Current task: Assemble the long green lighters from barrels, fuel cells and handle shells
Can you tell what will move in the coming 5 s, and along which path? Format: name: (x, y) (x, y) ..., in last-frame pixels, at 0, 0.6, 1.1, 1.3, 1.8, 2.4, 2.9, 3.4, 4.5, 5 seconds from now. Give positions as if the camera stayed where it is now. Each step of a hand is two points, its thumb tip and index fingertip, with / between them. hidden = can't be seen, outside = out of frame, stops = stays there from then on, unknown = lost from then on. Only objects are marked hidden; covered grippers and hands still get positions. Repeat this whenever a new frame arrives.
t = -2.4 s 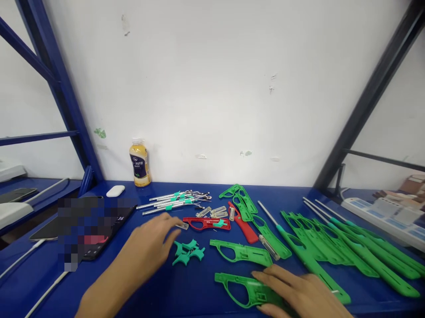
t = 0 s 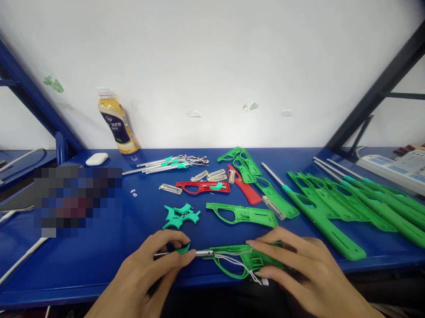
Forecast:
left hand: (178, 259)/(196, 253) (188, 262)/(195, 256) (173, 262)/(217, 252) (186, 255)/(214, 238) (187, 259)/(198, 240) (193, 266)/(215, 250) (191, 263)/(214, 249) (190, 262)/(213, 249) (189, 258)/(212, 250) (178, 236)/(192, 228)
right hand: (262, 268)/(247, 245) (261, 270)/(247, 245) (260, 267)/(249, 243) (260, 268)/(249, 243) (261, 267)/(251, 244) (263, 269)/(249, 244) (269, 262)/(254, 243) (261, 278)/(258, 262) (261, 259)/(256, 255) (262, 257)/(256, 254)

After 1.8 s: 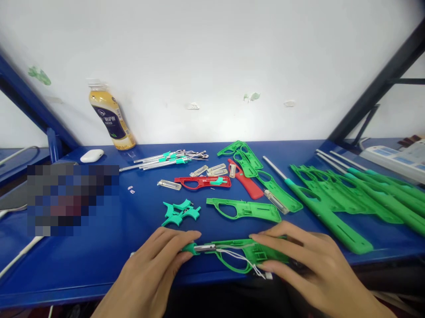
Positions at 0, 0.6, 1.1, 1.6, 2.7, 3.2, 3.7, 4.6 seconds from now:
green handle shell half: (251, 254) (251, 254) (251, 252) (250, 252) (251, 251) (251, 251) (250, 249) (253, 244)
teal plastic trigger: hidden hidden hidden hidden hidden hidden (174, 215) (235, 250)
left hand: (187, 256)/(198, 236) (194, 263)/(217, 246) (192, 260)/(216, 245) (191, 258)/(215, 245) (190, 254)/(214, 246) (177, 233)/(191, 224) (184, 209)/(187, 211) (210, 252)/(222, 251)
right hand: (264, 261)/(253, 239) (266, 264)/(251, 239) (272, 257)/(257, 237) (265, 274)/(261, 257) (265, 254)/(259, 250) (265, 252)/(259, 249) (262, 247)/(257, 246) (260, 249)/(258, 250)

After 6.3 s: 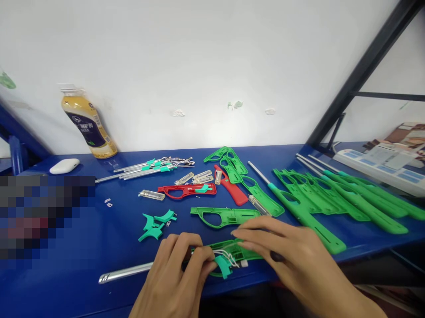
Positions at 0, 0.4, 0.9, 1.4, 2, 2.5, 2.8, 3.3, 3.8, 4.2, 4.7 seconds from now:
green handle shell half: (240, 252) (236, 257) (236, 249) (236, 248) (236, 248) (237, 247) (239, 251) (238, 255) (236, 258) (235, 259) (232, 258)
metal barrel with teal collar and wires: (155, 265) (154, 268) (155, 266) (153, 267) (153, 268) (153, 268) (153, 267) (154, 266) (151, 269) (150, 269) (148, 270)
teal plastic trigger: (224, 265) (224, 263) (224, 257) (222, 255) (222, 255) (222, 255) (222, 256) (223, 257) (222, 258) (220, 258) (219, 254)
small dark-handled screwdriver: (277, 256) (275, 225) (276, 245) (278, 269) (275, 270) (278, 270) (278, 252) (278, 227) (275, 221) (272, 220) (266, 218)
left hand: (201, 261)/(210, 262) (203, 260)/(212, 256) (204, 262)/(214, 256) (191, 264)/(213, 248) (187, 258)/(214, 244) (189, 258)/(215, 246) (190, 257)/(214, 247) (189, 258)/(214, 246) (188, 259)/(213, 251) (191, 254)/(210, 250) (193, 253)/(209, 252)
right hand: (248, 242)/(231, 240) (234, 237)/(224, 241) (241, 252)/(231, 239) (246, 258)/(237, 254) (245, 259)/(235, 253) (248, 256)/(235, 249) (251, 239)/(229, 241) (240, 238)/(227, 241) (235, 237)/(223, 240) (235, 239)/(220, 244) (229, 236)/(223, 241)

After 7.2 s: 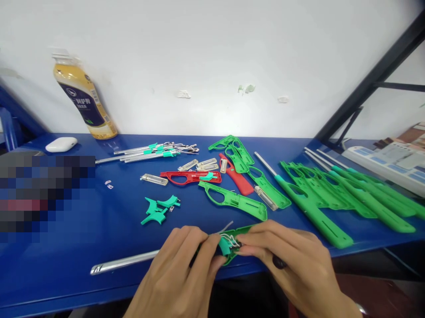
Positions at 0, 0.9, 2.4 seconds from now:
green handle shell half: (238, 238) (241, 237) (228, 244)
small dark-handled screwdriver: (279, 261) hidden (283, 233)
left hand: (209, 262)/(219, 245) (219, 266)/(222, 239) (180, 242)/(196, 236)
right hand: (245, 245)/(240, 245) (243, 257)/(236, 243) (231, 266)/(213, 244)

